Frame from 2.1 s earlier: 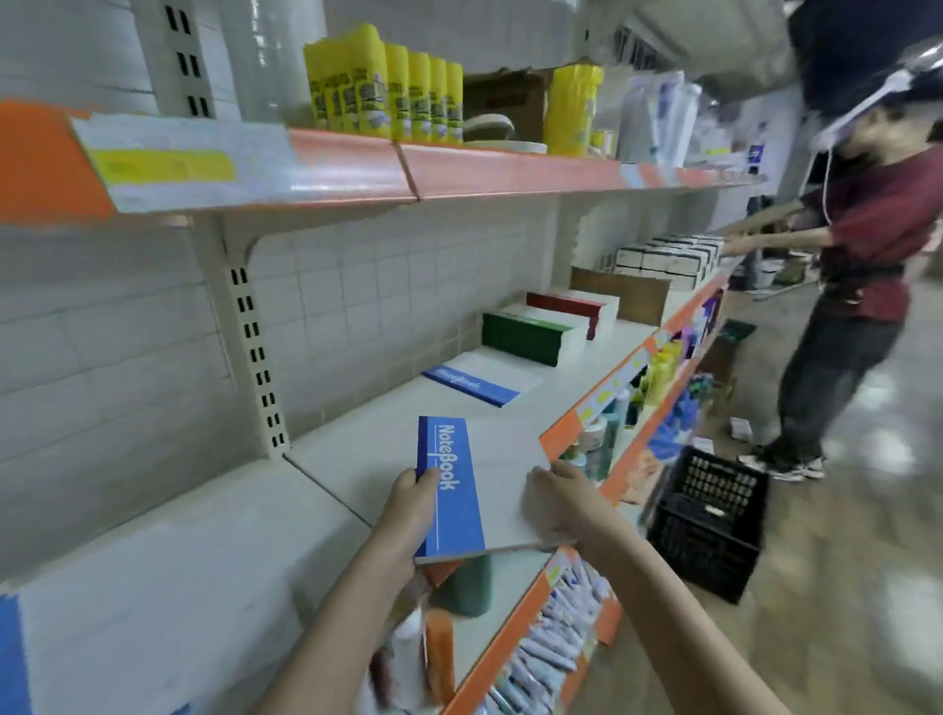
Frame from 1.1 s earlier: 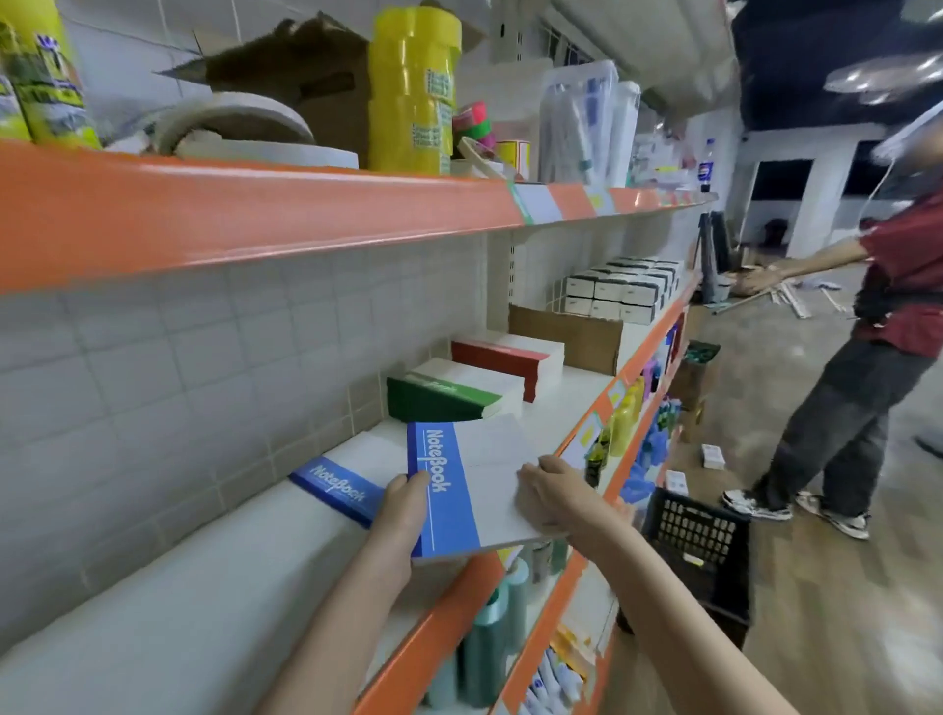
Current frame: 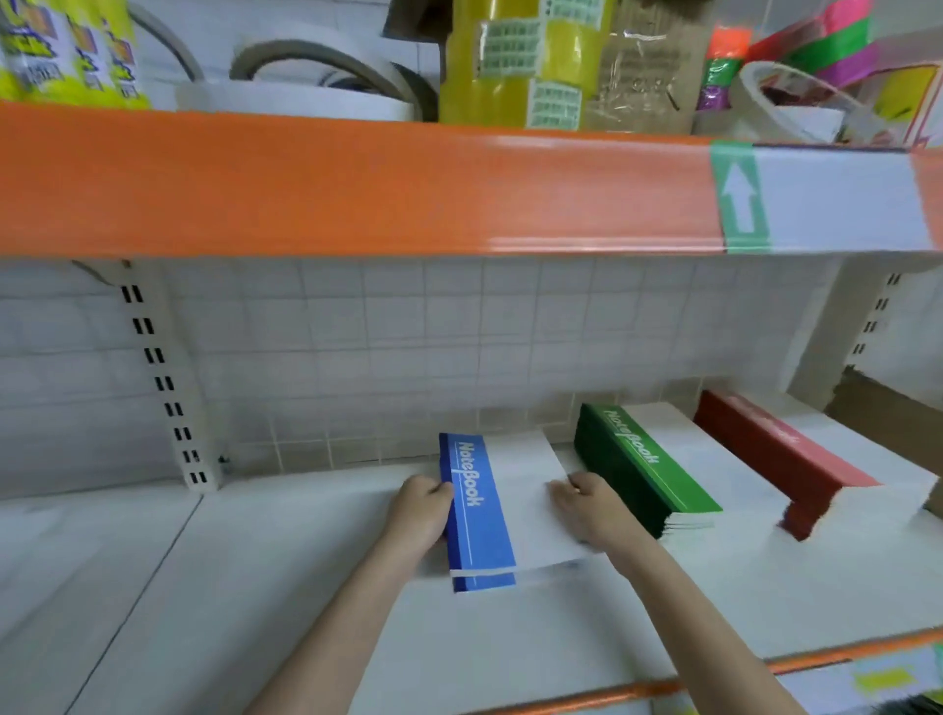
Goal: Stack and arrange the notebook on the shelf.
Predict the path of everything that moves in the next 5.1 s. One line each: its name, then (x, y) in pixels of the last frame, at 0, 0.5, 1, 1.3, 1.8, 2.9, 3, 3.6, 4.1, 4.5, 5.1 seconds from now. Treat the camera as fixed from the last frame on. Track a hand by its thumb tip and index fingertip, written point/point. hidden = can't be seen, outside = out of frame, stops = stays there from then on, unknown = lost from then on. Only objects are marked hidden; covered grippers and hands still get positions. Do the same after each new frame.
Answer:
bunch of blue and white notebooks: (508, 500) (500, 512) (485, 519) (484, 520) (484, 520) (502, 513) (498, 472) stops
left hand: (448, 489)/(453, 511) (451, 497)/(446, 520) (441, 502)/(442, 528) (442, 502)/(442, 520) (440, 501)/(441, 516) (404, 495)/(399, 489) (365, 509)/(361, 497) outside outside outside outside
right hand: (552, 478)/(552, 500) (553, 493)/(570, 513) (533, 503)/(556, 508) (501, 555)/(539, 471) (509, 583)/(537, 466) (466, 494)/(472, 466) (426, 505)/(435, 479) (30, 634)/(54, 568) outside outside outside

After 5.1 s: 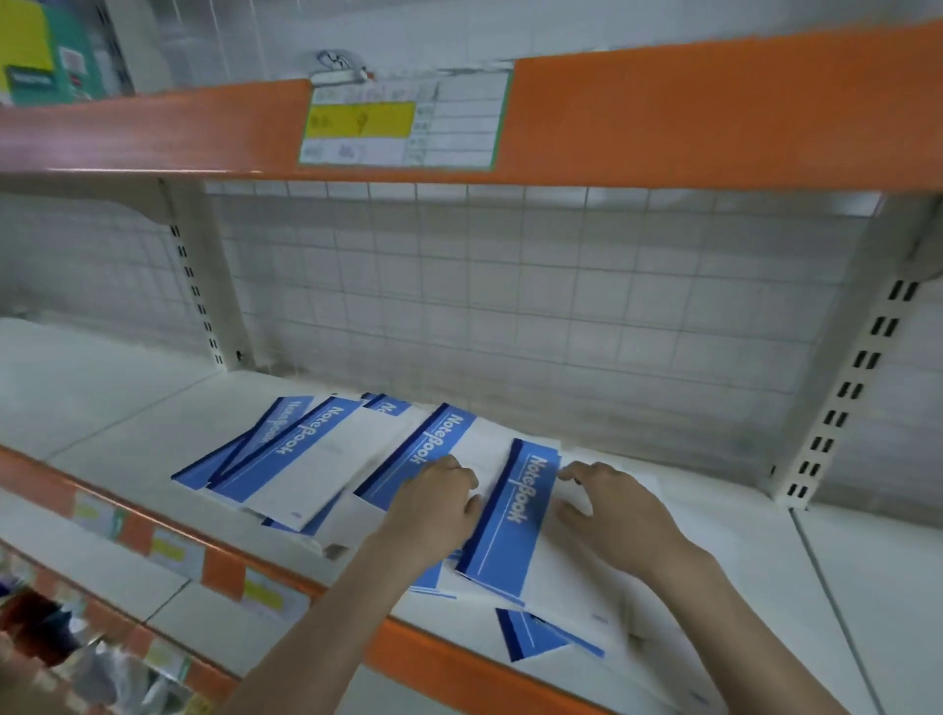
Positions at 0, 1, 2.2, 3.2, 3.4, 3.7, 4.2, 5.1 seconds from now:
bunch of blue and white notebooks: (557, 528) (568, 517) (571, 519) (585, 518) (584, 521) (575, 516) (570, 515) (541, 433)
left hand: (480, 487)/(476, 479) (512, 461)/(528, 459) (502, 493)/(522, 490) (528, 497)/(532, 483) (528, 497)/(532, 484) (527, 489)/(532, 481) (548, 491)/(546, 486) (530, 435)/(515, 416)
right hand: (555, 493)/(554, 462) (507, 465)/(546, 509) (496, 504)/(552, 463) (558, 523)/(576, 487) (552, 532)/(575, 488) (559, 467)/(562, 446) (568, 480)/(553, 464) (580, 422)/(577, 406)

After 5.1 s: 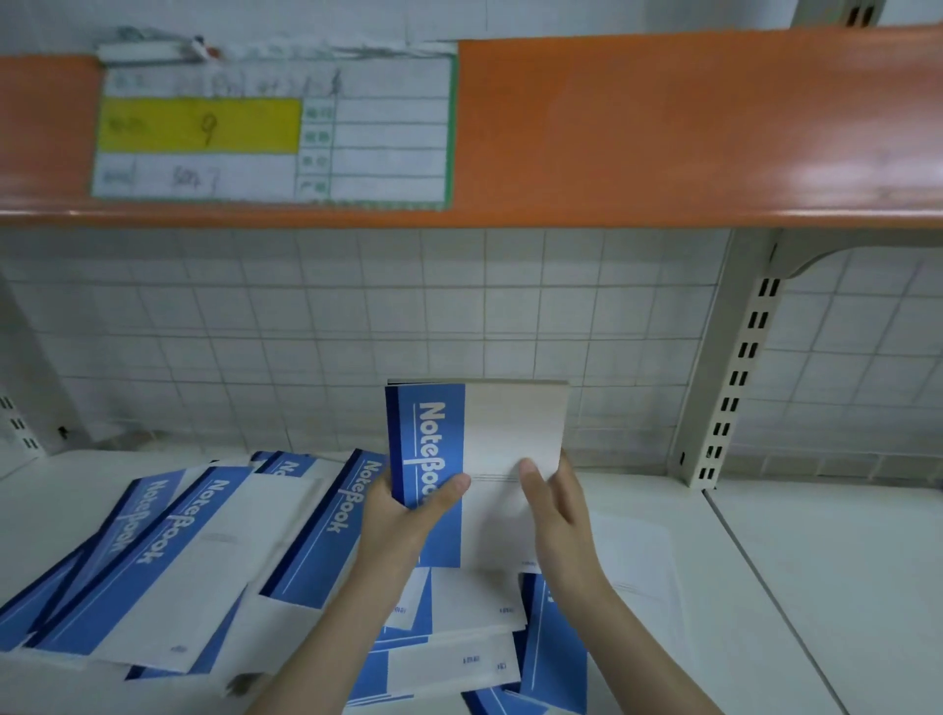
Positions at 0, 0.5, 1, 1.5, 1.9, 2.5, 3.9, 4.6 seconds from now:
bunch of blue and white notebooks: (474, 472) (485, 503) (616, 565) outside outside outside outside outside
left hand: (465, 478)/(445, 460) (453, 469)/(455, 477) (560, 509)/(566, 534) (864, 626)/(886, 668) outside outside outside outside
right hand: (517, 456)/(511, 438) (550, 476)/(546, 502) (695, 564)/(688, 590) outside outside outside outside outside

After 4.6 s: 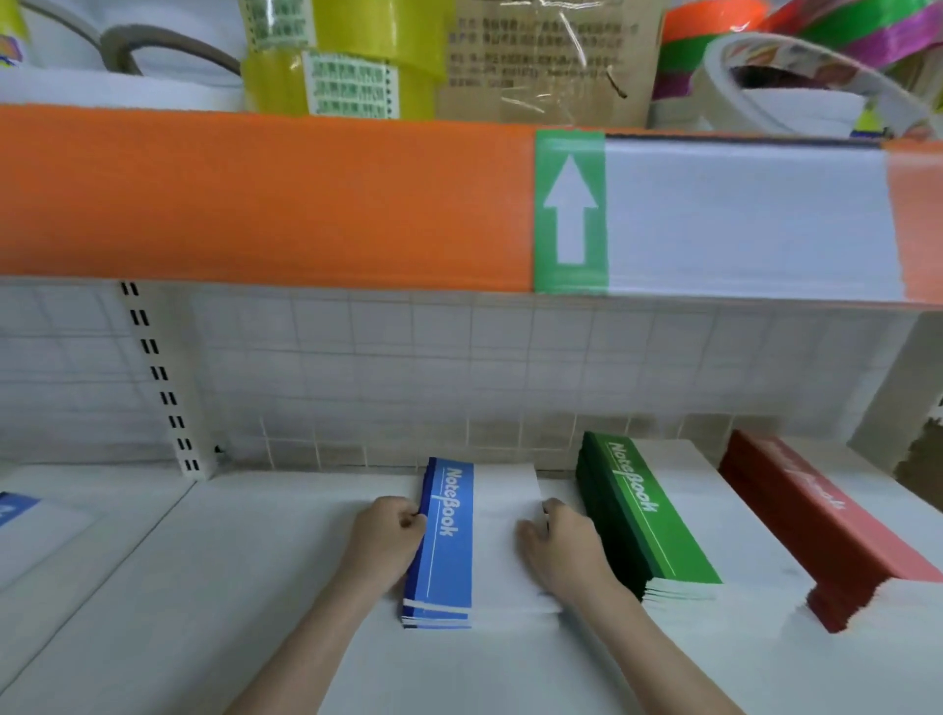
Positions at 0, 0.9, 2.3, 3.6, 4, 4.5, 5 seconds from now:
left hand: (420, 516)/(418, 525) (412, 520)/(407, 555) (255, 542)/(257, 521) outside outside outside outside
right hand: (523, 516)/(534, 527) (521, 524)/(534, 530) (373, 529)/(370, 483) outside outside outside outside

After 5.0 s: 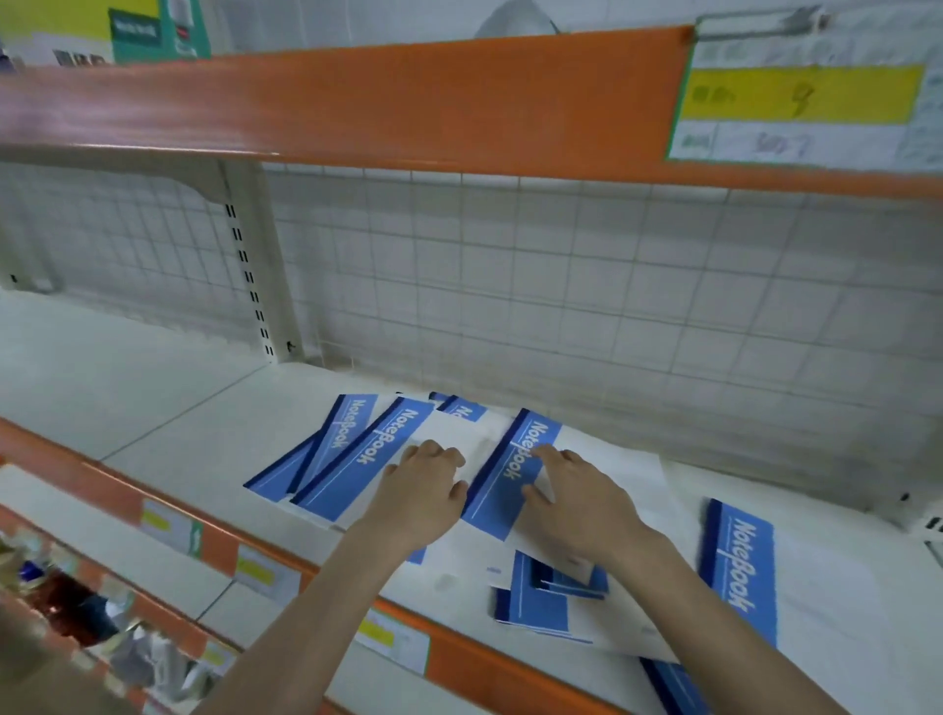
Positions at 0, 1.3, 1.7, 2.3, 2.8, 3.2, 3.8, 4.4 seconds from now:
bunch of blue and white notebooks: (557, 486) (543, 482) (472, 479) (456, 480) (473, 477) (491, 482) (479, 490) (496, 457)
left hand: (463, 473)/(463, 451) (443, 452)/(416, 398) (428, 443)/(423, 396) (403, 410)/(418, 388) (415, 414)/(437, 407) (449, 473)/(431, 423) (442, 444)/(427, 427) (432, 405)/(447, 400)
right hand: (525, 476)/(531, 447) (507, 446)/(508, 461) (463, 409)/(480, 369) (410, 429)/(424, 414) (406, 457)/(425, 427) (443, 443)/(447, 426) (431, 450)/(444, 428) (395, 435)/(434, 422)

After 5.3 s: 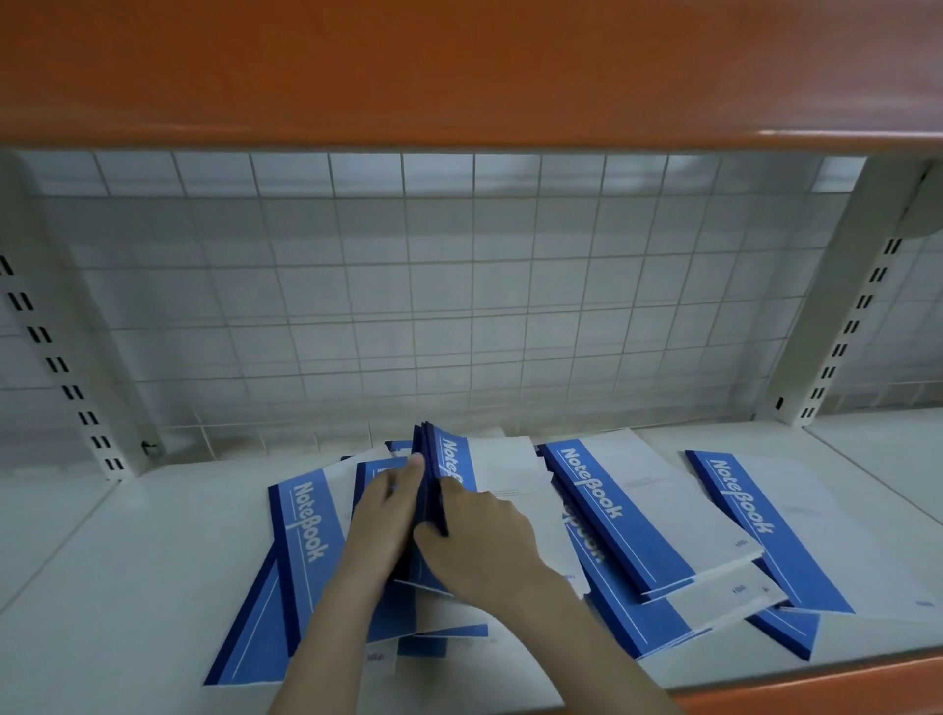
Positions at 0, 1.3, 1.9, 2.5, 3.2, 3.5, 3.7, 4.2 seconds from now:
bunch of blue and white notebooks: (494, 504) (439, 479) (494, 462) (735, 506) outside outside outside outside
left hand: (423, 455)/(425, 468) (411, 440)/(402, 430) (450, 417)/(451, 451) (671, 443)/(672, 466) outside outside outside outside
right hand: (422, 509)/(437, 507) (505, 457)/(488, 471) (567, 463)/(559, 497) (829, 504)/(823, 537) outside outside outside outside

